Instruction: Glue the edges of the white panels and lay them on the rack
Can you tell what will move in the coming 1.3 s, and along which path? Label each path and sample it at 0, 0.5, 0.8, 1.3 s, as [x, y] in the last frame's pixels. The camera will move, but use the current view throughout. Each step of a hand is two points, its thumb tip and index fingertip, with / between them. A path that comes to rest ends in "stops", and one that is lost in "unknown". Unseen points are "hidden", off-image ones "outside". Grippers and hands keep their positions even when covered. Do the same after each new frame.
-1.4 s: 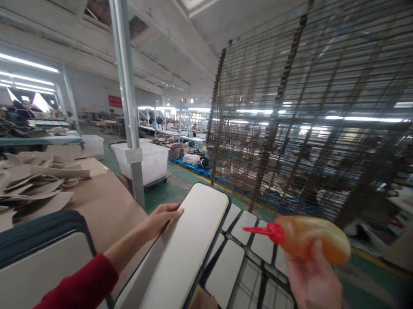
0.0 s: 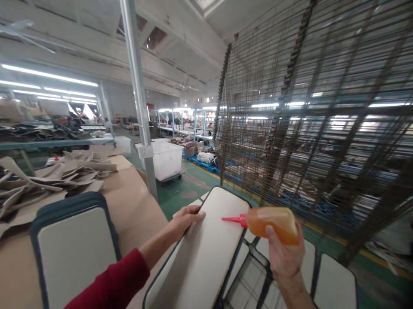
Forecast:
amber glue bottle with red nozzle: [270, 223] [241, 246] [246, 212] [242, 212]
white panel with dark border: [201, 253] [193, 237] [189, 233] [186, 225]
left hand: [209, 215]/[208, 217] [199, 209]/[202, 207] [196, 205]/[200, 203] [193, 199]/[196, 197]
right hand: [266, 226]/[284, 214] [238, 248]/[255, 236] [239, 214]/[257, 210] [235, 215]/[252, 212]

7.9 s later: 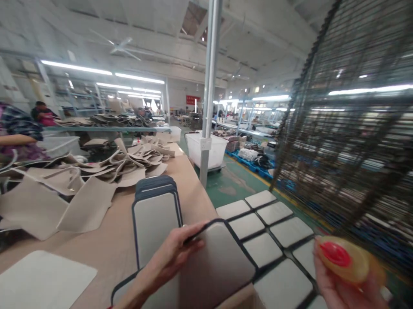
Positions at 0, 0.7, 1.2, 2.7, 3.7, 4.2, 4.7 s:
amber glue bottle with red nozzle: [348, 262] outside outside outside outside outside outside
white panel with dark border: [203, 275] [244, 296] outside [224, 287] [226, 283] [227, 287] [225, 292]
left hand: [202, 243]/[209, 227] outside outside [275, 304]/outside [276, 275]/[285, 277] [278, 273]/[286, 278] [273, 272]/[285, 276]
right hand: [374, 262]/[346, 246] outside/[405, 241] outside/[395, 245] outside outside outside outside

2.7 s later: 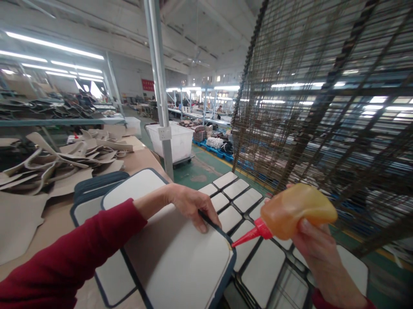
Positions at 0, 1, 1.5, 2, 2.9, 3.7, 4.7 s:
amber glue bottle with red nozzle: [296, 212] [297, 213] [299, 209] [300, 218] [297, 228] [297, 233] hidden
left hand: [208, 241]/[226, 241] [210, 222]/[221, 224] [211, 220]/[221, 224] [208, 221]/[221, 222] [203, 213]/[215, 215] [202, 207]/[213, 210] [197, 193]/[205, 191]
right hand: [297, 213]/[296, 185] [297, 216]/[302, 196] [297, 211]/[303, 202] [299, 219]/[306, 199] [298, 232]/[300, 205] [297, 236]/[294, 210] unknown

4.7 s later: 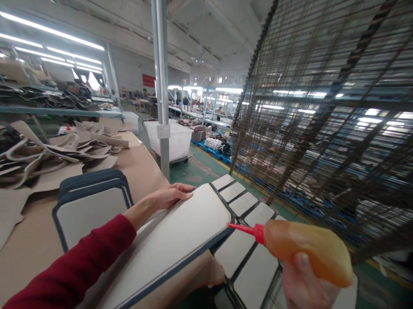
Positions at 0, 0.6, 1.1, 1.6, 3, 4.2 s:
amber glue bottle with red nozzle: hidden [287, 229] [265, 216] [250, 208] [233, 214] [233, 227]
white panel with dark border: [168, 247] [172, 242] [165, 237] [153, 237] [150, 240] [164, 223]
left hand: [195, 198]/[203, 195] [192, 197]/[199, 193] [180, 194]/[187, 191] [170, 189]/[176, 188] [167, 183]/[170, 183] [168, 176]/[171, 177]

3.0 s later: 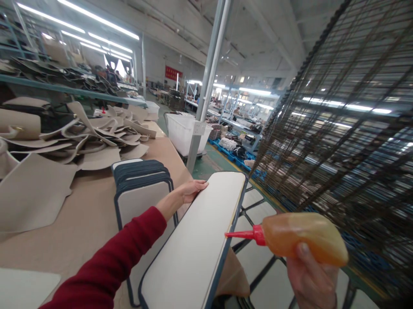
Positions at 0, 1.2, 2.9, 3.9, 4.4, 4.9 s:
amber glue bottle with red nozzle: [301, 238] [299, 252] [298, 267] [322, 226] [295, 234] [276, 239]
white panel with dark border: [197, 242] [204, 225] hidden [219, 222] [223, 189] [245, 205]
left hand: [212, 185]/[214, 185] [210, 177]/[213, 178] unknown
right hand: [292, 245]/[299, 240] [282, 263]/[291, 259] [290, 267]/[309, 265] [317, 229]/[326, 217] unknown

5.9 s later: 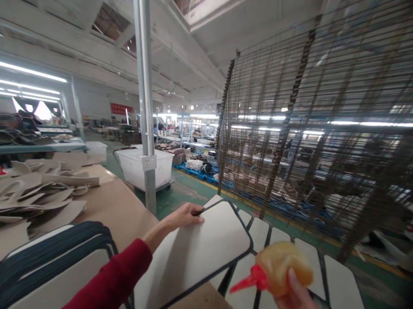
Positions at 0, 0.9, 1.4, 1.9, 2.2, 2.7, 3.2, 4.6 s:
amber glue bottle with red nozzle: [281, 268] [301, 232] [306, 240] [309, 247] [312, 249] [318, 252] [326, 260] [297, 252]
white panel with dark border: [194, 253] [180, 276] [180, 274] [181, 272] [182, 268] [180, 267] [188, 272] [187, 283]
left hand: [207, 223]/[209, 222] [203, 243]/[210, 240] [197, 241]/[207, 229] [198, 238]/[209, 238] [198, 235]/[208, 236] [196, 230]/[206, 231] [198, 231]/[208, 227] [196, 231]/[200, 230]
right hand: [291, 259]/[284, 248] [301, 235]/[302, 217] [309, 245]/[303, 214] [315, 253]/[303, 213] [313, 254]/[306, 218] [317, 257]/[319, 229] [319, 260]/[344, 247] [291, 254]/[299, 245]

